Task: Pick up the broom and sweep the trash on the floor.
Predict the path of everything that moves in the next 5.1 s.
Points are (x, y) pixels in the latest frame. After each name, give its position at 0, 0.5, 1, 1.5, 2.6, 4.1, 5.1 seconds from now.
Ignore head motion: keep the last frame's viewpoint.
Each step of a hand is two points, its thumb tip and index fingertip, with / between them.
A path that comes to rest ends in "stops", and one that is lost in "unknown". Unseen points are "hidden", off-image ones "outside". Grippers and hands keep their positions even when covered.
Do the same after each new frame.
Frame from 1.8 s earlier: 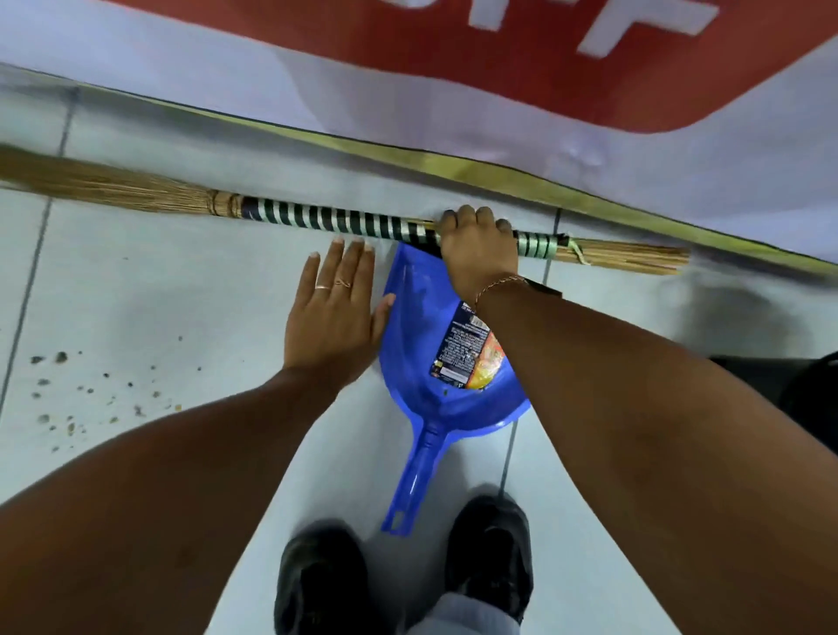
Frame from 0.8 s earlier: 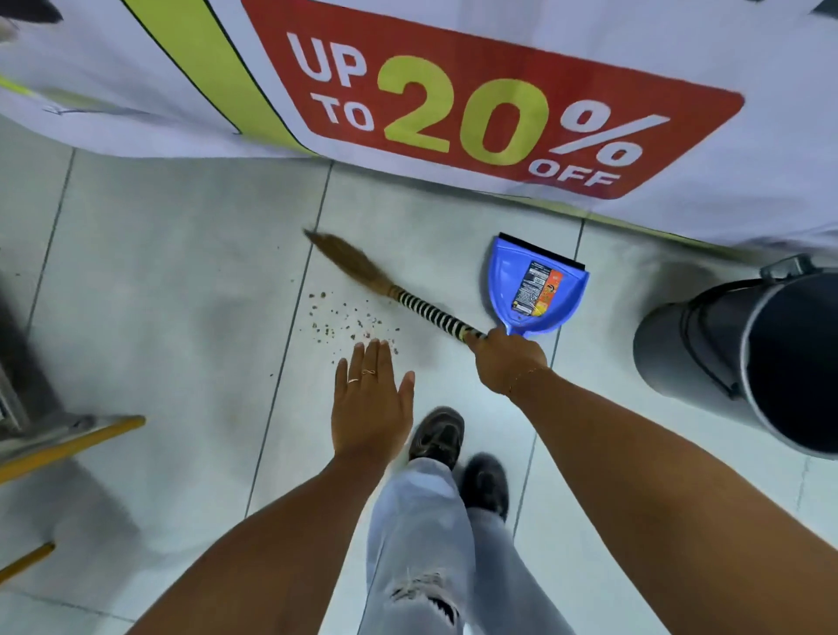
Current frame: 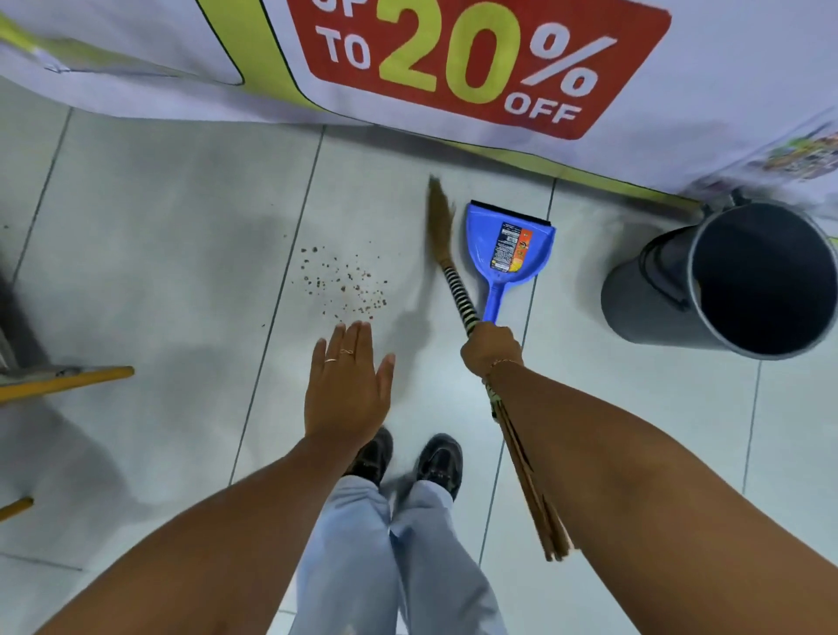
straw broom with striped handle: (460, 295) (395, 353) (348, 430) (275, 373) (324, 373) (236, 413) (169, 289)
pile of small brown trash crumbs: (342, 283) (342, 283) (342, 283) (306, 273) stops
left hand: (387, 357)/(358, 335) (331, 384)/(309, 355) (275, 441)/(263, 422) (232, 408)/(218, 381) (243, 410)/(235, 393) (210, 368)/(189, 342) (100, 340)/(84, 317)
right hand: (475, 344)/(480, 337) (429, 428)/(431, 388) (363, 488)/(371, 481) (307, 445)/(319, 426) (370, 459)/(381, 424) (278, 440)/(288, 432) (179, 330)/(190, 339)

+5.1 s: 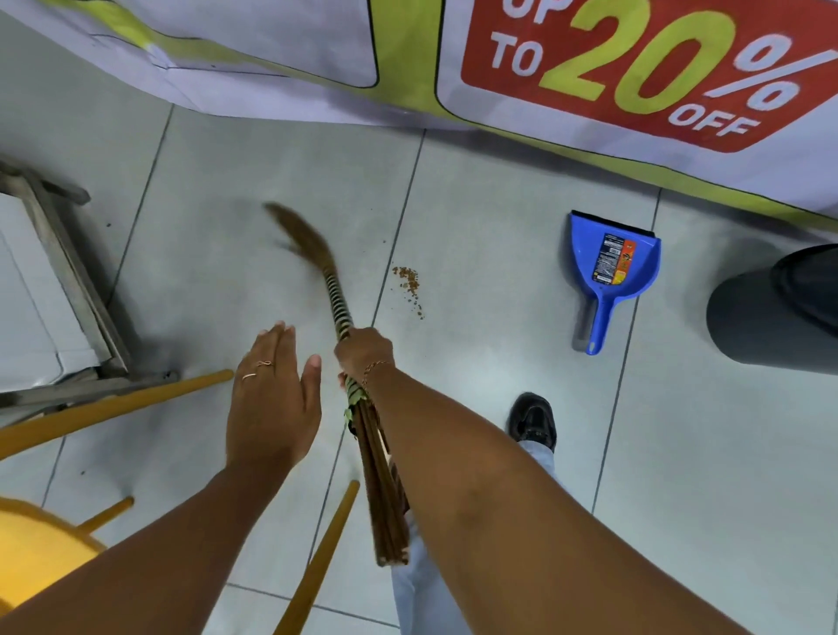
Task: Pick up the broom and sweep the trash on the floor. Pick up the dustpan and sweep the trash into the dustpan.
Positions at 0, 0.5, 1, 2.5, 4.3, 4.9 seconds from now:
straw broom with striped handle: (338, 302) (361, 348) (476, 263) (557, 307) (641, 315) (502, 317)
blue plastic dustpan: (611, 264) (611, 264) (611, 264) (611, 264) (568, 267) (382, 326)
left hand: (309, 360)/(283, 334) (285, 376)/(261, 350) (388, 376)/(361, 349) (504, 357)/(452, 341) (562, 348)/(537, 330) (330, 396)/(322, 374)
right hand: (344, 345)/(346, 352) (338, 426)/(338, 405) (505, 305)/(506, 302) (636, 322)/(602, 312) (646, 374)/(662, 370) (501, 367)/(510, 369)

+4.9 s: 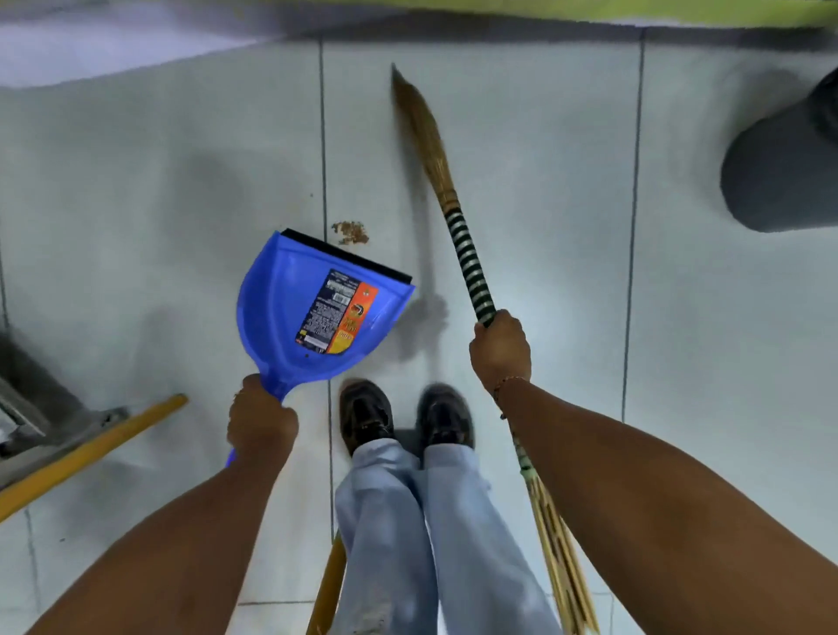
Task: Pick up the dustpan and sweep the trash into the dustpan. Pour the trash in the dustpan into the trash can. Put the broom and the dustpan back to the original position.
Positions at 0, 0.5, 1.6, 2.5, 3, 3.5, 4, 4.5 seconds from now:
straw broom with striped handle: (467, 259) (433, 315) (408, 305) (810, 271) outside outside (596, 14) (495, 70)
blue plastic dustpan: (318, 312) (281, 309) (263, 273) outside outside outside (568, 48) (538, 143)
pile of small brown trash crumbs: (350, 233) (350, 233) (317, 299) outside hidden hidden hidden hidden
left hand: (278, 416)/(262, 391) (254, 381)/(233, 351) (250, 369)/(232, 352) outside outside outside (511, 232)/(504, 224) (510, 250)/(507, 247)
right hand: (481, 324)/(493, 321) (460, 371)/(464, 359) (440, 383)/(447, 345) outside outside outside (676, 51)/(662, 57) (574, 78)/(550, 71)

